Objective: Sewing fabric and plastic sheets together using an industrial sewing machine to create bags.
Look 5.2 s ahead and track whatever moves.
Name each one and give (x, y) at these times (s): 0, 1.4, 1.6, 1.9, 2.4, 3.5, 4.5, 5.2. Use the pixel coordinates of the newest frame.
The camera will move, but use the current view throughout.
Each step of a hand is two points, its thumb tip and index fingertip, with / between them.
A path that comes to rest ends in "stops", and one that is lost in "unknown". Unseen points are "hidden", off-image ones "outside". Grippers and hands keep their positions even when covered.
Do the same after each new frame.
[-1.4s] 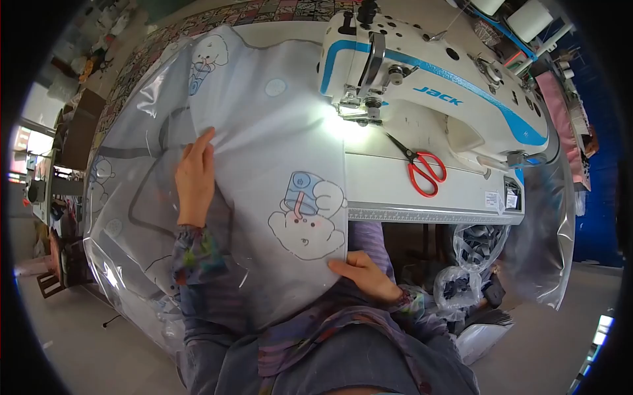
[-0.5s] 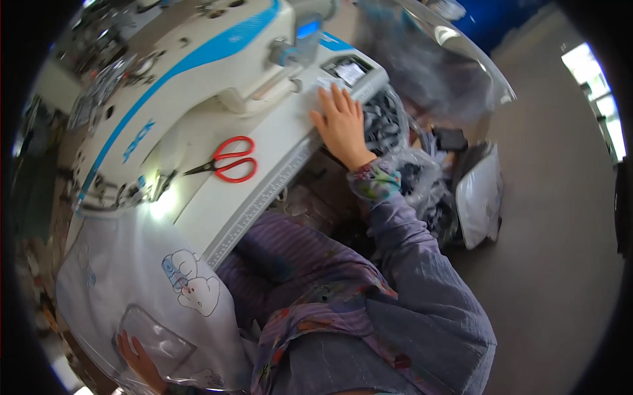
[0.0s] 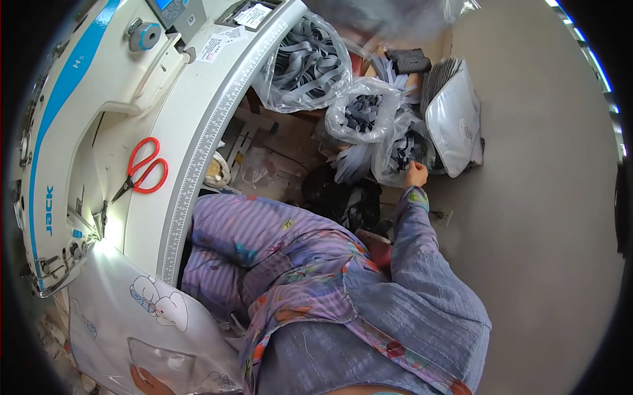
red-handled scissors: (139, 173) (139, 173) (140, 169) (146, 128) stops
short gray strap with black buckle: hidden (168, 246) (148, 264) (147, 254) (158, 235) (136, 286) (126, 252) (122, 250)
short gray strap with black buckle: hidden (180, 210) (134, 243) (134, 237) (155, 226) (119, 179) stops
small gray fabric tab: hidden hidden hidden hidden (362, 114) (131, 267) (127, 249) (123, 248)
left hand: (138, 368)/(130, 364) (180, 246)/(161, 220) (132, 248)/(140, 230) (128, 241)/(134, 222) (150, 230)/(159, 209) (120, 275)/(155, 266) (123, 258)/(125, 262) (136, 268)/(125, 254)
right hand: (411, 158)/(415, 161) (168, 233)/(183, 228) (143, 166)/(143, 150) (148, 169)/(159, 156) (350, 111)/(357, 115) (125, 261)/(125, 263) (125, 240)/(129, 241) (202, 285)/(172, 285)

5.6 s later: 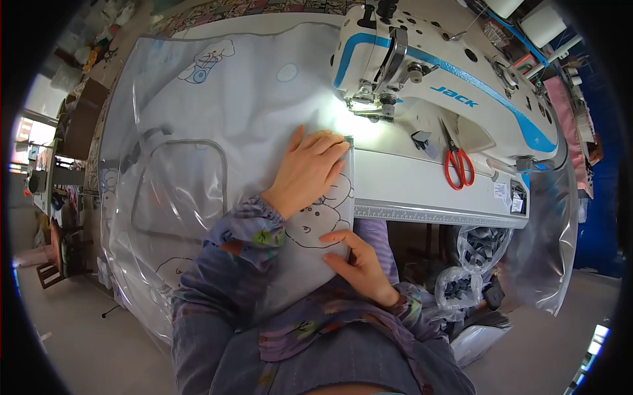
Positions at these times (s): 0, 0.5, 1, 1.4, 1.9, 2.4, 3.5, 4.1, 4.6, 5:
large gray puppy-print cover with clear plastic panels: (198, 163) (199, 160) (200, 152) (202, 130) (201, 127) (201, 138) (170, 180) (193, 193) (200, 198) (215, 174)
short gray strap with black buckle: (349, 141) (351, 143) hidden hidden hidden (322, 86) stops
small white printed label: (500, 190) (500, 190) (500, 190) (500, 190) (499, 184) (355, 141) hidden hidden hidden hidden
left hand: (340, 164)/(346, 148) (335, 162)/(345, 145) (339, 138)/(345, 127) (333, 125)/(341, 114) (327, 129)/(334, 122) (342, 143)/(348, 137) (352, 192)/(350, 165) (91, 254)/(97, 256) (141, 203)/(149, 223) (168, 232)/(189, 252)
right hand: (329, 261)/(325, 246) (365, 150)/(352, 137) (367, 133)/(356, 121) (419, 170)/(421, 165) (490, 188)/(490, 190) (359, 151)/(359, 145) (349, 217)/(347, 205) (295, 255)/(294, 248) (342, 279)/(332, 260) (331, 290)/(320, 286)

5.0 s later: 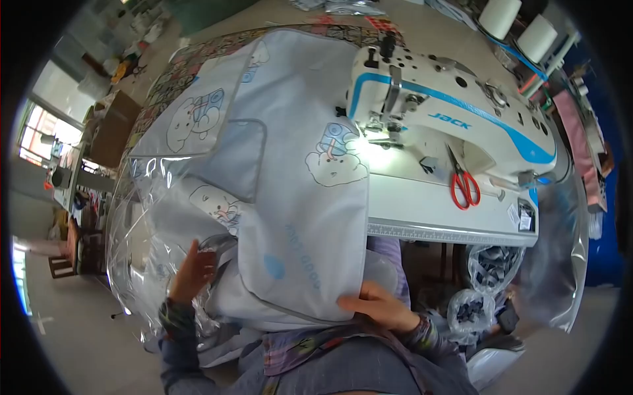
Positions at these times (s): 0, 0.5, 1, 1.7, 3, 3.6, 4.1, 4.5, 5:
large gray puppy-print cover with clear plastic panels: (242, 193) (244, 185) (243, 175) (230, 162) (235, 183) (235, 160) (241, 130) (230, 144) (234, 151)
left hand: (195, 239)/(213, 259) (173, 252)/(180, 263) (157, 250)/(164, 263) (154, 199)/(162, 212) (220, 268)/(211, 267) (200, 196)/(202, 206) (263, 108)/(259, 119) (343, 163)/(351, 149) (375, 242)/(387, 227)
right hand: (342, 299)/(333, 296) (360, 168)/(361, 153) (362, 172)/(365, 153) (362, 172)/(364, 153) (371, 181)/(364, 169) (371, 174)/(363, 159) (373, 165)/(363, 151) (374, 162)/(365, 149) (376, 156)/(376, 151)

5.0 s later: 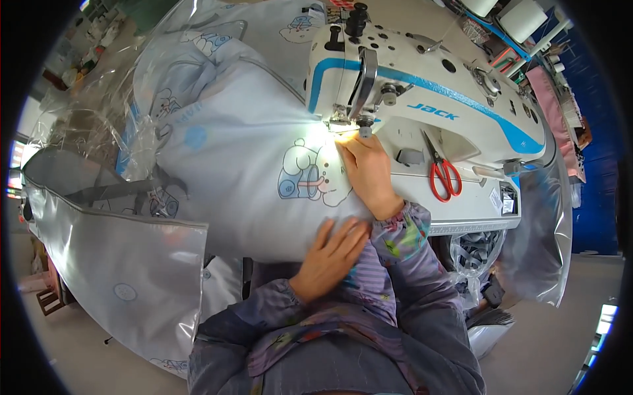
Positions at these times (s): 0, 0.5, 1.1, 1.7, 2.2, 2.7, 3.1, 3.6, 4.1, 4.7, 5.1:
large gray puppy-print cover with clear plastic panels: (188, 158) (186, 154) (185, 143) (183, 148) (181, 157) (193, 173) stops
left hand: (351, 246)/(363, 229) (262, 222)/(269, 216) (253, 165)/(264, 166) (304, 182)/(302, 184) (320, 173)/(325, 151) (326, 160)/(327, 146) (358, 288)/(380, 274) outside/(442, 388) outside/(447, 393) outside outside
right hand: (343, 149)/(343, 143) (338, 154)/(332, 140) (341, 155)/(329, 143) (336, 200)/(329, 186) (277, 308)/(269, 301) (327, 295)/(315, 288) (364, 266)/(362, 243) outside outside outside (486, 384)/(446, 389)

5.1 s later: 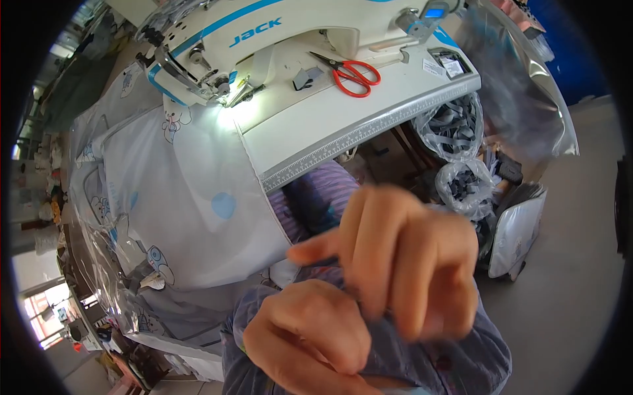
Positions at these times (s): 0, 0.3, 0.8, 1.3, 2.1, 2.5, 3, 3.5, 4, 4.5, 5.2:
large gray puppy-print cover with clear plastic panels: (163, 207) (165, 199) (152, 211) (102, 196) (102, 196) (102, 196) (105, 198) (105, 193) (121, 142) (114, 151) (95, 188)
gray puppy-print flap panel: (515, 235) (515, 235) (518, 231) (546, 239) (195, 234) (178, 228) (186, 226) (192, 223) (195, 202) (205, 204) (197, 211)
long gray elastic strap: hidden hidden hidden hidden hidden hidden hidden hidden hidden (462, 124) (220, 136)
left hand: outside/(331, 378) (113, 157)/(109, 137) (118, 234)/(113, 242) (199, 211)/(188, 168) (132, 251)/(126, 242) (233, 136)/(234, 124) (246, 139)/(231, 125) (245, 134)/(229, 122) (231, 124)/(219, 111) (219, 126)/(214, 118) (187, 150)/(181, 153)
right hand: (448, 283)/(395, 304) (439, 176)/(432, 187) (489, 211)/(495, 210) (548, 245)/(557, 244) (250, 188)/(236, 155) (245, 184)/(235, 154) (261, 121)/(244, 114) (259, 119)/(240, 113) (306, 167)/(307, 164) (464, 117)/(461, 121) (258, 129)/(255, 129)

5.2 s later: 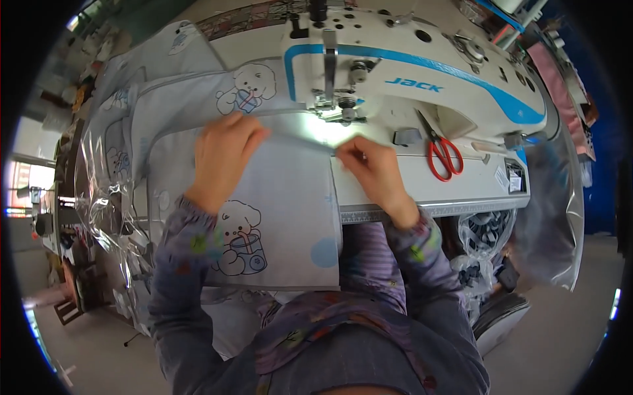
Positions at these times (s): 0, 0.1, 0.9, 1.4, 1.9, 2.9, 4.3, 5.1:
large gray puppy-print cover with clear plastic panels: (143, 123) (143, 123) (146, 122) (143, 122) (138, 131) (130, 145) (144, 218) (181, 185)
gray puppy-print flap panel: (245, 207) (245, 207) (241, 206) (246, 197) (247, 195) (233, 192) (218, 137) (219, 120)
long gray elastic strap: (300, 143) (286, 114) (261, 133) (258, 125) (258, 118) stops
left hand: (263, 141)/(255, 140) (259, 120)/(257, 116) (316, 149)/(318, 134) (317, 137)/(316, 127) (143, 217)/(138, 220) (121, 247)/(126, 242) (81, 173)/(84, 180) (214, 53)/(213, 45)
right hand: (343, 159)/(340, 158) (333, 139)/(328, 136) (338, 139)/(331, 129) (337, 140)/(336, 134) (343, 248)/(340, 233) (317, 204)/(306, 183) (335, 190)/(316, 166) (315, 175)/(313, 145)

